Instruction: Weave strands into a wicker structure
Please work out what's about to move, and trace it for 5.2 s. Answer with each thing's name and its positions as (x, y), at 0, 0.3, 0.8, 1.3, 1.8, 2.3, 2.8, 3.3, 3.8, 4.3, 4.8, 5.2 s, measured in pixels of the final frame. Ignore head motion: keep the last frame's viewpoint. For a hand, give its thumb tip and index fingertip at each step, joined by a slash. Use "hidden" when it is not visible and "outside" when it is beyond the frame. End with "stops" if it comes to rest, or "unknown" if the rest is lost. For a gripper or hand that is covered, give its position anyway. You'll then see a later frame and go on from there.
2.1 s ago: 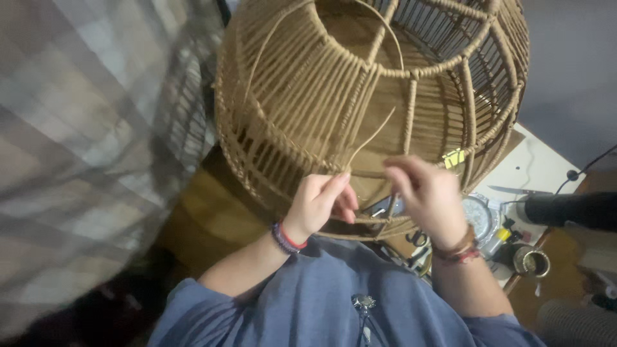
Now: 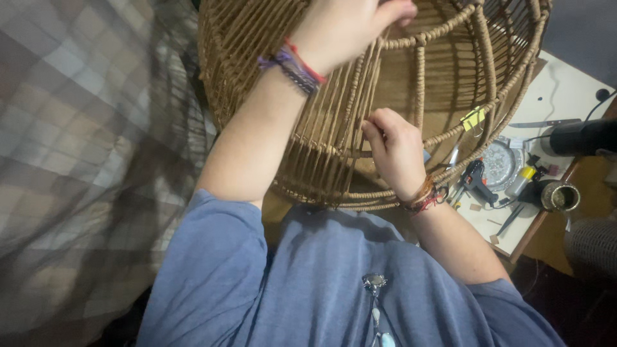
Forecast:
round wicker basket frame: (371, 82) (371, 79) (370, 77) (373, 76) (373, 78) (373, 77) (368, 69) (360, 136) (366, 146) (344, 112) (346, 119) (343, 126)
long tan weaving strand: (376, 82) (381, 79) (384, 46) (323, 13) (318, 13) (301, 2) (329, 154) (369, 213) (372, 208) (363, 153) (348, 179) (308, 220)
left hand: (410, 10)/(399, 29) (415, 13)/(397, 25) (405, 4)/(398, 27) outside/(391, 27) outside/(405, 3) outside/(400, 23) (364, 208)/(364, 198) (342, 246)/(356, 219) (362, 193)/(380, 197) (352, 182)/(364, 179) (339, 205)/(344, 194) (353, 209)/(356, 212)
right hand: (366, 123)/(371, 133) (367, 120)/(375, 138) (358, 156)/(370, 156) (358, 154)/(367, 150) (360, 153)/(369, 153) (364, 153)/(369, 151) (369, 156)/(370, 150) (374, 178)/(376, 188) (374, 225)/(381, 226) (366, 84)/(369, 94) (371, 158)/(366, 153) (347, 167)/(372, 164)

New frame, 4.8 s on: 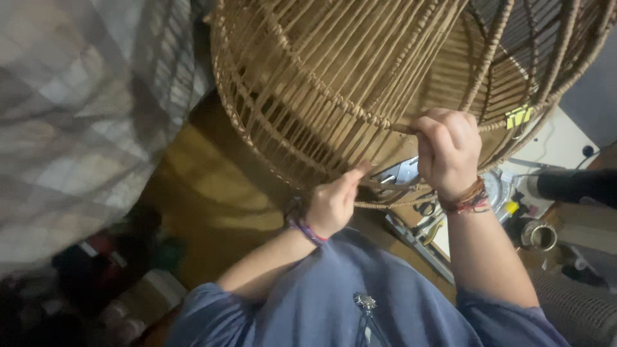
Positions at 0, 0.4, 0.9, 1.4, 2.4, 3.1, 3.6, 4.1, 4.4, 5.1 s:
round wicker basket frame: (400, 77) (391, 89) (383, 93) (379, 131) stops
long tan weaving strand: (376, 154) (308, 196) (424, 140) (399, 237) (399, 180) (378, 225) (417, 187) (418, 174) (379, 181) (413, 176)
left hand: (355, 183)/(366, 170) (365, 194)/(366, 199) (434, 147)/(437, 151) (371, 162)/(408, 171) (362, 202)/(368, 210) (365, 205)/(370, 204) (364, 210)/(372, 213) (362, 211)/(368, 217) (359, 212)/(367, 220) (357, 210)/(366, 218)
right hand: (419, 130)/(412, 124) (384, 136)/(411, 142) (460, 108)/(444, 110) (380, 259)/(363, 266) (397, 212)/(394, 208) (369, 231)/(368, 237) (423, 202)/(394, 213) (417, 189)/(393, 201) (375, 257)/(376, 249) (422, 159)/(404, 173)

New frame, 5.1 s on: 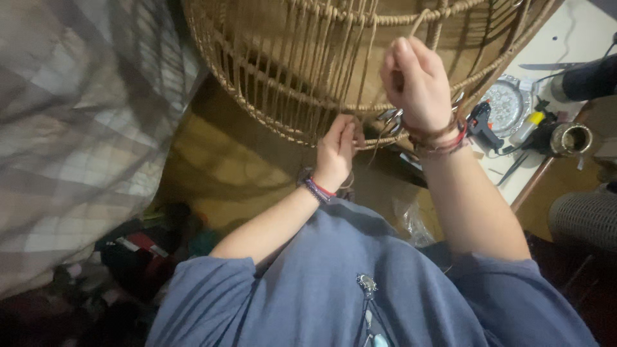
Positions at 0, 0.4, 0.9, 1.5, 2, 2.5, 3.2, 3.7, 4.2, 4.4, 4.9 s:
round wicker basket frame: (362, 48) (362, 48) (362, 48) (363, 68) stops
long tan weaving strand: (400, 67) (371, 122) (398, 79) (410, 79) (400, 120) (379, 152) (375, 139) (352, 158) (366, 124) (369, 151) (369, 125)
left hand: (351, 126)/(362, 132) (351, 118)/(357, 117) (345, 118)/(352, 117) (356, 107)/(358, 107) (353, 132)/(371, 125) (341, 149)/(343, 144) (341, 161)/(346, 161) (338, 162)/(341, 157) (334, 161)/(339, 160) (335, 160)/(340, 158) (336, 161)/(345, 164)
right hand: (405, 41)/(389, 64) (402, 156)/(408, 163) (422, 119)/(424, 100) (362, 101)/(370, 105) (391, 131)/(386, 137) (399, 172)/(391, 169) (396, 164)/(381, 171) (379, 121)/(360, 125) (360, 151)/(350, 149) (420, 93)/(402, 91) (363, 164)/(361, 161)

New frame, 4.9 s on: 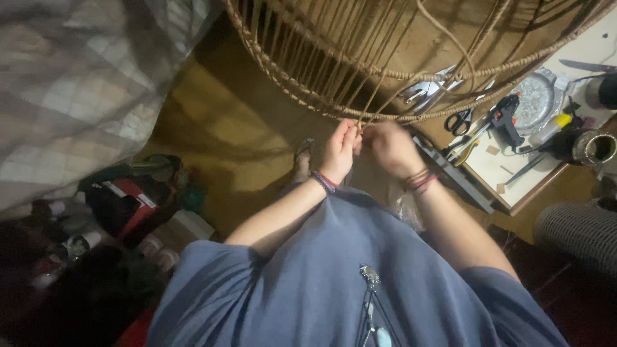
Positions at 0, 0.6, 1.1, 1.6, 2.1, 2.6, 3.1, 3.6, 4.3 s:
round wicker basket frame: (405, 40) (402, 61) (390, 38) stops
long tan weaving strand: (395, 94) (419, 99) (422, 84) (411, 102) (416, 104) (371, 124) (370, 124) (370, 92) (356, 138)
left hand: (352, 128)/(361, 134) (353, 125)/(352, 123) (351, 118)/(355, 119) (369, 84)/(371, 87) (353, 112)/(363, 114) (353, 127)/(359, 128) (352, 123)/(356, 126) (345, 125)/(350, 128) (335, 142)/(341, 140)
right hand: (379, 137)/(377, 134) (414, 120)/(426, 131) (406, 116)/(420, 110) (378, 101)/(379, 105) (412, 129)/(400, 129) (363, 174)/(366, 182) (363, 154)/(359, 153) (372, 158)/(364, 162) (348, 146)/(366, 135)

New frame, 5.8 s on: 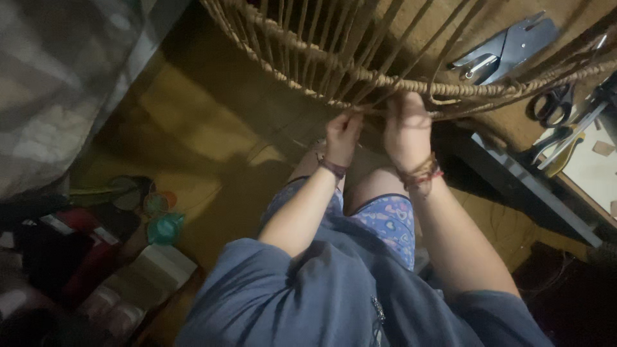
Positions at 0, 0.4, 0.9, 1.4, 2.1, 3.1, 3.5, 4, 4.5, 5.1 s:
round wicker basket frame: (405, 40) (405, 40) (405, 40) (405, 40) (405, 40) (405, 40) (405, 40) (405, 40) (451, 9) (463, 46)
long tan weaving strand: (390, 111) (378, 111) (411, 171) (379, 148) (389, 116) (383, 111) (382, 120) (527, 56) (546, 80) (382, 129)
left hand: (359, 117)/(362, 123) (371, 97)/(380, 68) (356, 143)/(371, 144) (365, 155)/(353, 178) (375, 169)/(363, 181) (363, 107)/(359, 82) (375, 116)/(369, 105) (455, 88)/(445, 64) (430, 171)/(412, 166) (364, 172)/(364, 144)
right hand: (395, 108)/(394, 101) (367, 103)/(373, 109) (402, 217)/(393, 220) (388, 191)/(389, 198) (432, 130)/(405, 134) (383, 104)/(391, 111) (404, 53)/(399, 56) (515, 26)/(491, 49) (475, 85)/(438, 74) (442, 143)/(434, 120)

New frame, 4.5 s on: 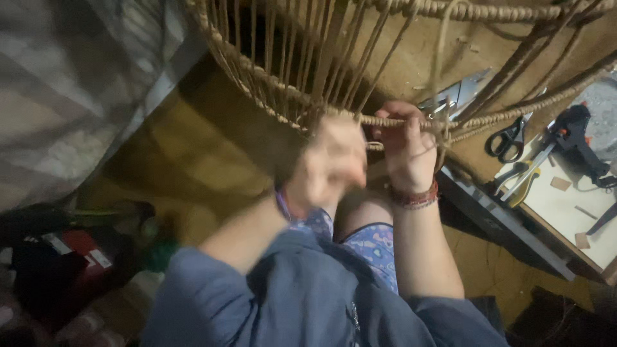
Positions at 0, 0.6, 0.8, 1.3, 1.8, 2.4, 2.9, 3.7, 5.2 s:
round wicker basket frame: (395, 58) (382, 82) (385, 74) (384, 32) outside outside stops
long tan weaving strand: (436, 106) (346, 149) (340, 155) (384, 83) outside outside outside outside outside
left hand: (358, 170)/(354, 172) (332, 185)/(331, 161) (331, 192)/(335, 173) (358, 149)/(355, 129) (345, 172)/(364, 133) outside outside outside/(477, 28) outside/(432, 11)
right hand: (412, 114)/(388, 105) (378, 154)/(369, 136) (379, 103)/(390, 110) (368, 115)/(366, 107) (409, 8)/(399, 22) outside outside outside outside

